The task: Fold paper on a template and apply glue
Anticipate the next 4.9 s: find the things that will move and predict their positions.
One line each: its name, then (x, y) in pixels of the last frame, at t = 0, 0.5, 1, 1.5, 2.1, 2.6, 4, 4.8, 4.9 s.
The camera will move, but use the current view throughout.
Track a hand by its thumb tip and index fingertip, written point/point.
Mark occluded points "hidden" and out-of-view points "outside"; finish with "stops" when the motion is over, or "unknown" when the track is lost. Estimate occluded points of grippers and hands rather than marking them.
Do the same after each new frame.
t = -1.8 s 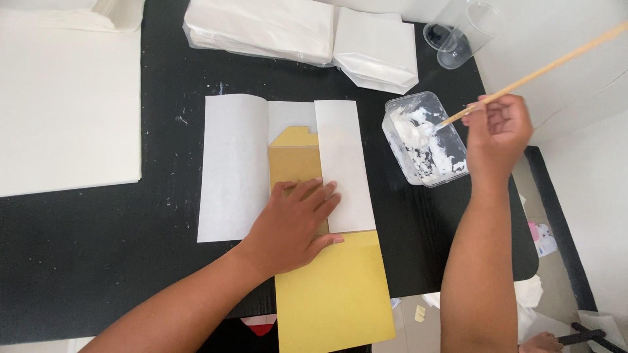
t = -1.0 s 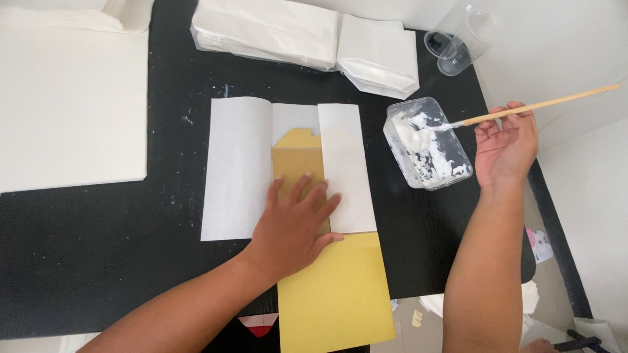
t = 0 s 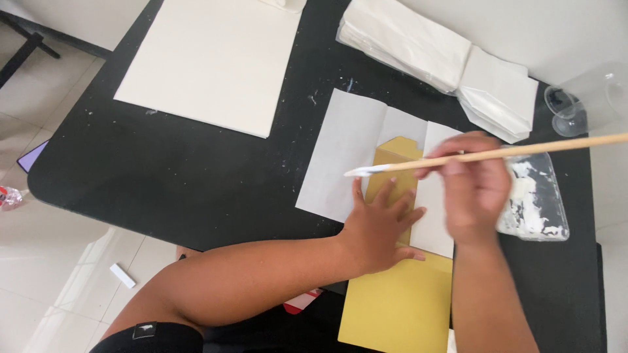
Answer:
long wooden glue brush: (500, 153) (437, 195) (427, 206) (424, 206) (422, 185) (425, 180) (425, 172) (443, 145) (446, 143)
left hand: (424, 255)/(421, 209) (392, 229)/(408, 200) (379, 203)/(384, 193) (375, 210)/(381, 198) (410, 249)/(416, 214) (419, 256)/(419, 208) (420, 259)/(413, 206) (422, 261)/(417, 195) (423, 262)/(414, 198)
right hand: (449, 157)/(443, 152) (375, 193)/(372, 189) (368, 202)/(364, 201) (366, 203)/(362, 204) (365, 190)/(361, 190) (365, 185)/(364, 182) (370, 175)/(365, 174) (391, 157)/(393, 153) (399, 155)/(401, 152)

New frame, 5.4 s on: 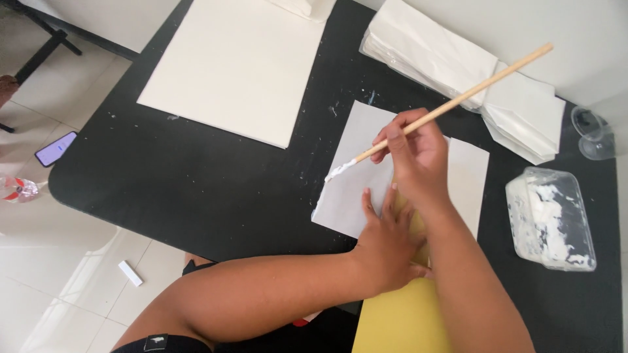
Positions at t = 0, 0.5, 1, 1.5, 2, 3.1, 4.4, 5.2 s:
long wooden glue brush: (440, 111) (439, 130) (453, 133) (443, 133) (454, 133) (423, 153) outside outside
left hand: (435, 276)/(431, 230) (430, 272)/(428, 218) (431, 274)/(426, 225) (430, 273)/(427, 219) (432, 274)/(428, 221) (423, 267)/(410, 245) (425, 275)/(439, 227) (425, 275)/(437, 225)
right hand: (391, 128)/(390, 133) (384, 148)/(385, 146) (391, 145)/(394, 145) (382, 149)/(383, 146) (386, 141)/(390, 138) (359, 179)/(361, 176) outside outside

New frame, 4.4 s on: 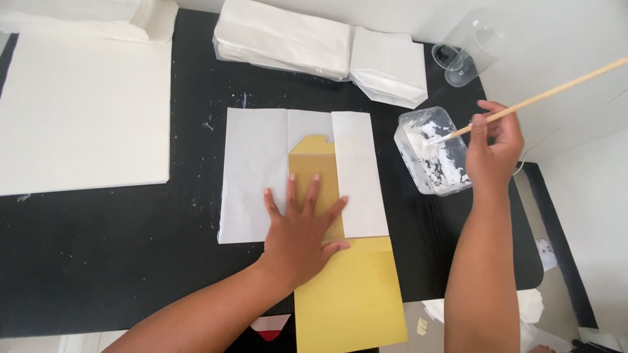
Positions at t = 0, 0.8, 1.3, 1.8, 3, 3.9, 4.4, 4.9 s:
long wooden glue brush: (530, 101) (530, 114) (541, 122) (530, 122) (289, 68) (289, 93) (302, 95) (303, 96)
left hand: (349, 245)/(345, 197) (349, 245)/(343, 196) (349, 245)/(344, 196) (356, 220)/(335, 207) (338, 208)/(322, 182) (327, 210)/(317, 172) (328, 212)/(317, 171) (326, 212)/(314, 176)
right hand: (478, 112)/(479, 106) (497, 112)/(496, 105) (523, 115)/(517, 111) (515, 113)/(509, 110) (248, 105)/(243, 93) (250, 130)/(244, 115) (253, 129)/(248, 113) (254, 128)/(251, 112)

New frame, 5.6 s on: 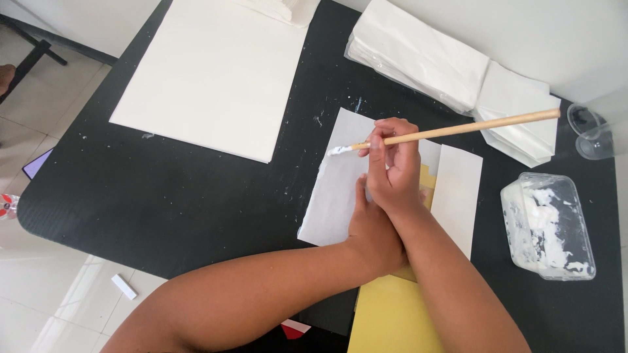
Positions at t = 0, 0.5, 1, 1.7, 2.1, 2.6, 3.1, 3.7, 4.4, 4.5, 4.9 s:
long wooden glue brush: (444, 131) (434, 120) (436, 118) (442, 118) (449, 127) (449, 128) (444, 121) (445, 118) (456, 124) stops
right hand: (376, 141)/(379, 126) (377, 139)/(374, 127) (376, 131)/(378, 119) (380, 130)/(382, 119) (388, 132)/(395, 118) (385, 136)/(394, 122) (388, 132)/(395, 119) (387, 127)/(392, 117) (388, 130)/(402, 109) (384, 133)/(396, 109) (384, 130)/(397, 108)

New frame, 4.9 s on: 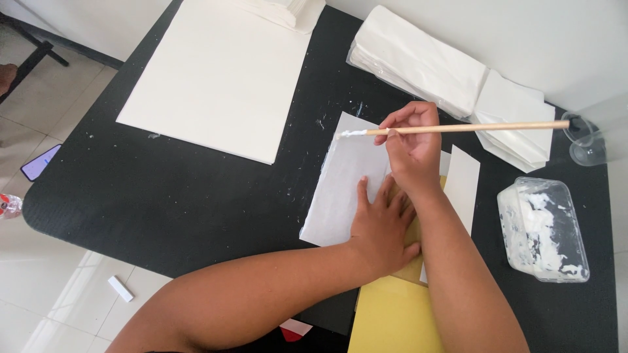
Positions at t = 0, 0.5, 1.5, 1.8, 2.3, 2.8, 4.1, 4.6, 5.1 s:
long wooden glue brush: (454, 128) (444, 129) (443, 129) (434, 137) (437, 138) (434, 137) (429, 135) (429, 132) (439, 142)
right hand: (385, 134)/(398, 113) (379, 136)/(392, 116) (378, 136)/(389, 118) (381, 126)/(388, 111) (379, 133)/(389, 116) (378, 130)/(387, 115) (378, 126)/(384, 113) (378, 126)/(383, 114) (378, 133)/(386, 128)

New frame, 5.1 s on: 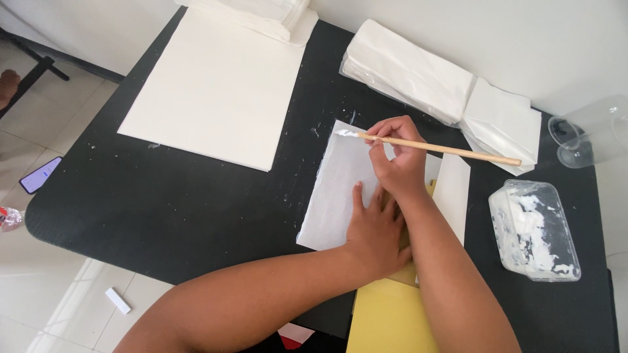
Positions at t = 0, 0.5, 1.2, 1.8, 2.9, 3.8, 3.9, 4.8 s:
long wooden glue brush: (429, 147) (431, 147) (422, 140) (474, 154) (580, 184) (557, 184) stops
creased white paper sheet: (369, 181) (369, 181) (369, 181) (369, 181) (369, 181) (368, 177) (368, 179) (357, 199)
left hand: (413, 246)/(408, 204) (412, 246)/(407, 205) (410, 248)/(405, 205) (415, 252)/(405, 211) (420, 248)/(412, 203) (423, 248)/(414, 201) (422, 248)/(414, 202) (383, 152)/(378, 130)
right hand: (370, 139)/(378, 134) (373, 137)/(381, 132) (368, 135)/(376, 125) (404, 136)/(408, 132) (536, 206)/(581, 193) (435, 194)/(436, 169) (434, 194)/(437, 168) (429, 203)/(436, 176)

